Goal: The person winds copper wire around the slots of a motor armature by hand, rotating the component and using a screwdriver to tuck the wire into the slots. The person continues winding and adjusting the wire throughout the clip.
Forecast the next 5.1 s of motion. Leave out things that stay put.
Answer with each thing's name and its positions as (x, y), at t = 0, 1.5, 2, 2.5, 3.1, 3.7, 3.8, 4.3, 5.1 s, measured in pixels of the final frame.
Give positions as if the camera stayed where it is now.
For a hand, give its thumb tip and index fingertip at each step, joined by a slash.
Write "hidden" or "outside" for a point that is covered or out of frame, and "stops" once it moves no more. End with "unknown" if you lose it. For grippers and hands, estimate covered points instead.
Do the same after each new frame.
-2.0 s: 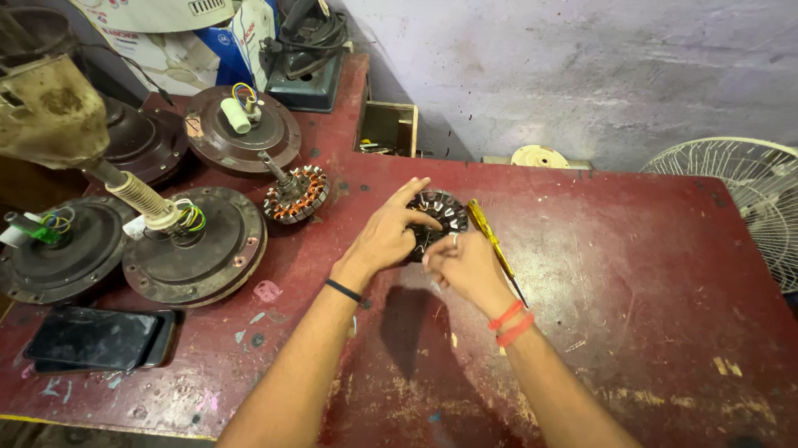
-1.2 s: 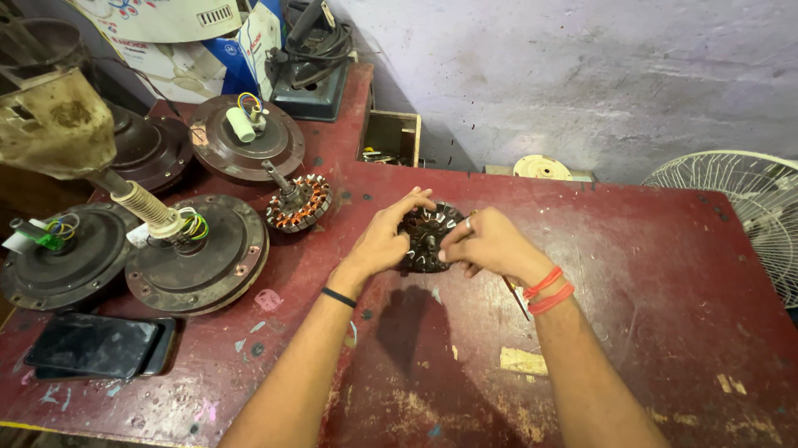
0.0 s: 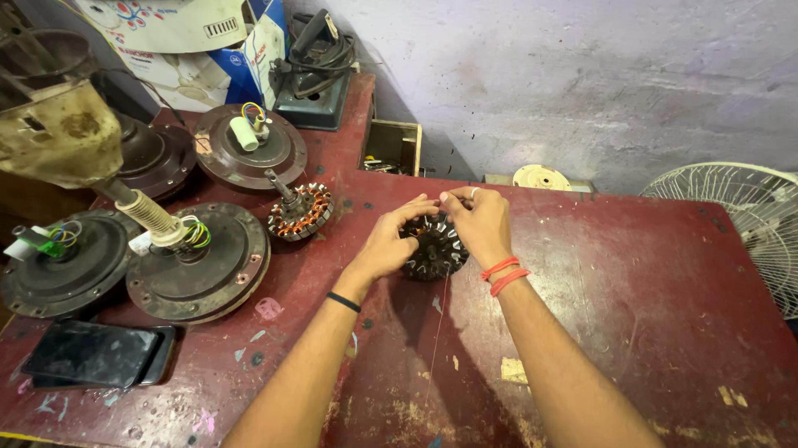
thin copper wire strand: (443, 305) hidden hidden hidden (447, 281) (438, 301) hidden hidden hidden
left hand: (408, 245)/(437, 212) (417, 197)/(424, 216) (429, 226)/(431, 225) (431, 232)/(434, 232) (431, 233)/(435, 224) (439, 234)/(433, 215) (438, 232)/(434, 215) stops
right hand: (446, 194)/(448, 195) (446, 240)/(449, 240) (445, 267)/(447, 265) (445, 277)/(445, 275) (450, 300)/(451, 303) (435, 327)/(437, 332) (430, 344)/(430, 350) (485, 300)/(493, 293) (443, 228)/(447, 208)

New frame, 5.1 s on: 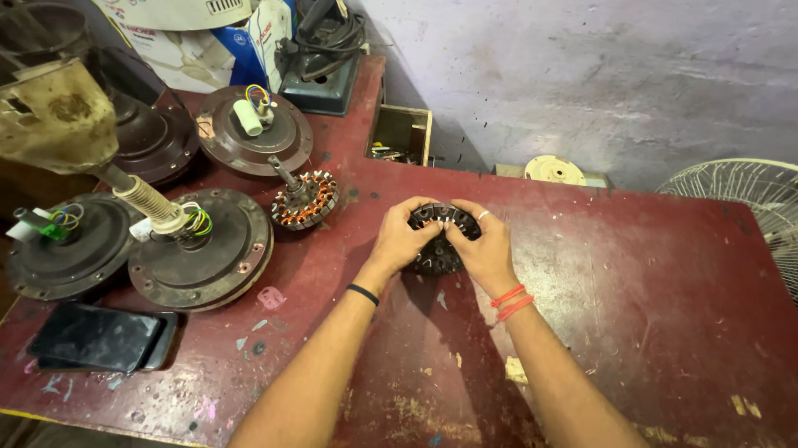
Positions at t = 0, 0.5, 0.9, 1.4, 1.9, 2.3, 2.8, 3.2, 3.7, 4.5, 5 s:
left hand: (440, 224)/(437, 211) (418, 249)/(388, 222) (402, 296)/(413, 297) (392, 340)/(407, 347) (363, 213)/(375, 188) (423, 233)/(446, 221) (441, 237)/(444, 228) (439, 234)/(439, 226) (437, 234)/(439, 228) (432, 234)/(437, 210) (417, 234)/(439, 206)
right hand: (449, 224)/(453, 204) (456, 231)/(453, 203) (467, 225)/(465, 212) (459, 233)/(450, 227) (442, 237)/(447, 231) (440, 244)/(441, 228) (532, 251)/(531, 234) (687, 319)/(647, 246) (449, 238)/(448, 215) (462, 209)/(471, 208) (452, 194)/(457, 193)

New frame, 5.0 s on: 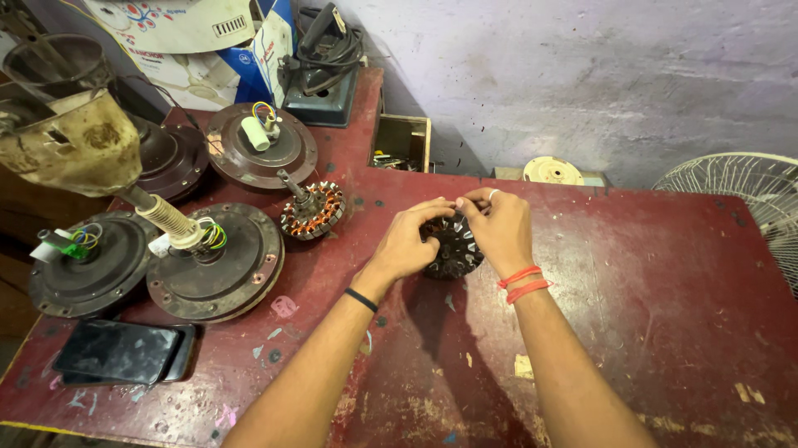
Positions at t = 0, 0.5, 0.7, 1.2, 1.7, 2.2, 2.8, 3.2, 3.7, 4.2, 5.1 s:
left hand: (428, 240)/(449, 211) (439, 221)/(438, 204) (447, 217)/(440, 202) (445, 221)/(452, 212) (444, 225)/(452, 220) (447, 233)/(450, 217) (445, 230)/(446, 212) (447, 226)/(444, 211) (434, 245)/(459, 226) (431, 254)/(453, 238) (430, 244)/(445, 206)
right hand: (461, 199)/(466, 199) (473, 215)/(474, 211) (470, 224)/(470, 219) (472, 226)/(476, 222) (452, 260)/(453, 263) (440, 318)/(439, 321) (462, 230)/(473, 198) (455, 225)/(460, 203) (453, 239)/(462, 239) (461, 277)/(463, 276) (459, 197)/(463, 196)

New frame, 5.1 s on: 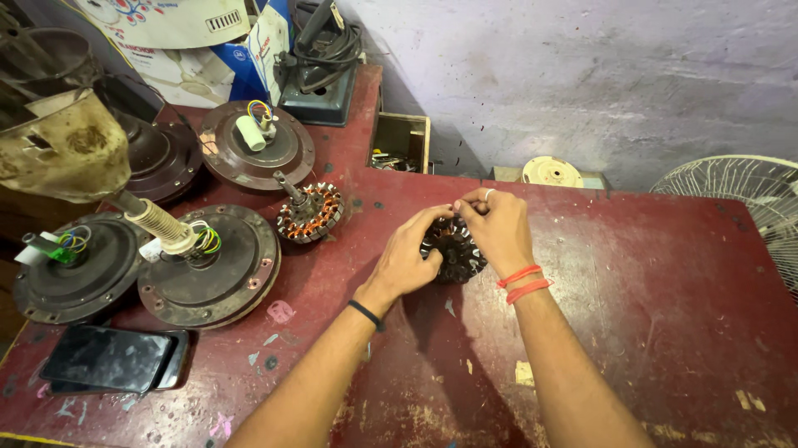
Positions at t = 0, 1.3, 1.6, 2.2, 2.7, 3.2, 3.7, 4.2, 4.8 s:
left hand: (430, 251)/(447, 212) (440, 231)/(445, 205) (438, 233)/(444, 208) (444, 227)/(453, 227) (441, 230)/(448, 227) (452, 237)/(450, 217) (449, 233)/(448, 218) (444, 230)/(450, 216) (426, 249)/(449, 245)
right hand: (461, 202)/(465, 201) (456, 225)/(460, 221) (464, 228)/(468, 226) (460, 236)/(464, 232) (454, 271)/(453, 267) (443, 313)/(441, 310) (436, 320)/(439, 317) (450, 242)/(448, 243) (479, 252)/(474, 250)

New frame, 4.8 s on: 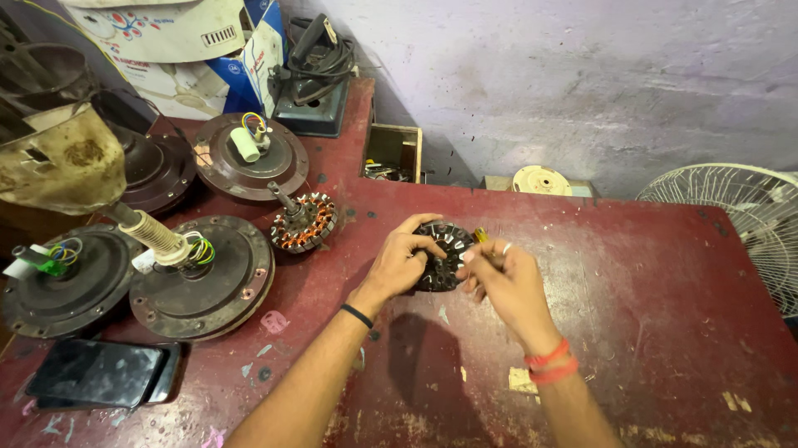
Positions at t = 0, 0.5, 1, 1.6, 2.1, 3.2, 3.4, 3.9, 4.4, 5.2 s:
black motor armature with white slot liners: (440, 256) (437, 254) (440, 252) (437, 256) (437, 255) (437, 258) (440, 252) (434, 208) (436, 147) (433, 173)
thin copper wire strand: hidden hidden hidden hidden hidden hidden hidden (419, 239) (425, 183) (417, 226)
left hand: (419, 258)/(442, 254) (413, 249)/(431, 223) (419, 242)/(435, 215) (432, 236)/(438, 221) (432, 240)/(445, 227) (436, 241)/(435, 226) (435, 239)/(434, 225) (431, 192)/(429, 175) (436, 134)/(432, 117) (420, 152)/(420, 140)
right hand: (471, 260)/(466, 259) (451, 207)/(452, 212) (450, 211)/(453, 213) (461, 245)/(462, 246) (455, 255)/(457, 254) (466, 287)/(477, 261) (449, 244)/(456, 220) (438, 197)/(443, 179) (443, 131)/(450, 116) (444, 160)/(456, 170)

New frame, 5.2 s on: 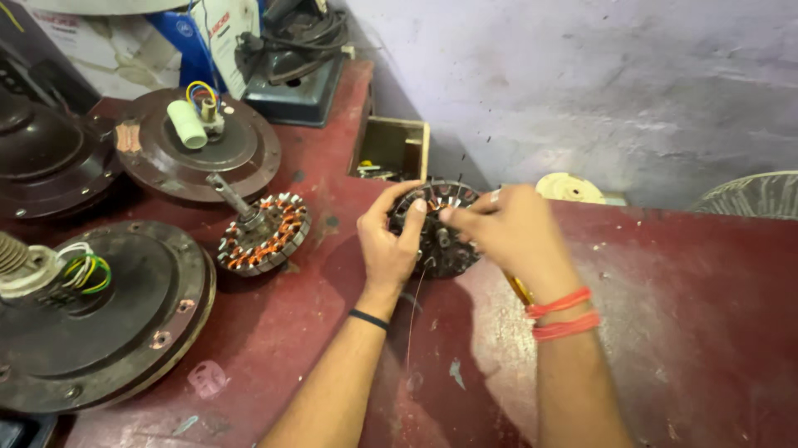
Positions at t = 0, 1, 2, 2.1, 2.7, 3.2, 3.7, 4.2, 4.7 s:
black motor armature with white slot liners: (439, 231) (435, 264) stops
thin copper wire strand: (414, 305) (454, 301) (446, 319) (447, 316) (448, 319) (454, 325) (441, 318) hidden hidden
left hand: (421, 201)/(421, 184) (415, 251)/(436, 231) (406, 236)/(426, 214) (409, 237)/(427, 214) (426, 229)/(435, 223) (420, 227)/(434, 240) (427, 239)/(439, 240) (429, 239)/(434, 224) (439, 246)/(437, 225)
right hand: (455, 214)/(471, 226) (453, 217)/(452, 214) (442, 251)/(447, 244) (449, 244)/(452, 240) (459, 237)/(458, 232) (462, 230)/(462, 228) (456, 244)/(457, 239) (454, 289)/(456, 297) (442, 310)/(436, 315)

